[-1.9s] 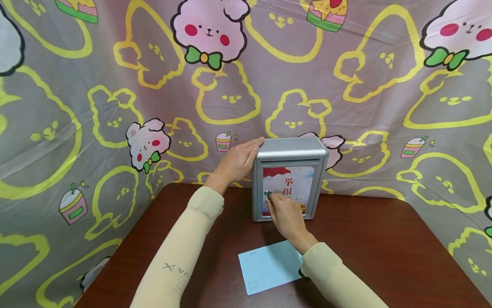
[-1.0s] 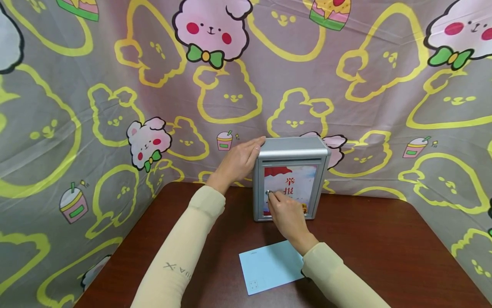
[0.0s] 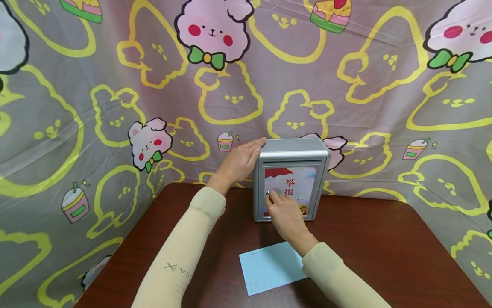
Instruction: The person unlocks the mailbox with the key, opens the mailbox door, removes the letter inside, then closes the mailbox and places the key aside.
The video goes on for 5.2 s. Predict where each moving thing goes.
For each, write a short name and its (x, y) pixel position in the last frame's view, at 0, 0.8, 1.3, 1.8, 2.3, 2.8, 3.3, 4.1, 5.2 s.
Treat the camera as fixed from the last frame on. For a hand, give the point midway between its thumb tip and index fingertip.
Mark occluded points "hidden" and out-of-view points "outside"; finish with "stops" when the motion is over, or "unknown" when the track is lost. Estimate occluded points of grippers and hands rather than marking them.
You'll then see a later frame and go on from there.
small key with black head: (271, 196) (271, 197) (271, 197) (272, 198) (273, 200) (275, 207) (283, 207) (306, 219) (332, 239)
right hand: (267, 201) (268, 202) (268, 201) (269, 202) (269, 204) (275, 210) (282, 212) (305, 221) (334, 241)

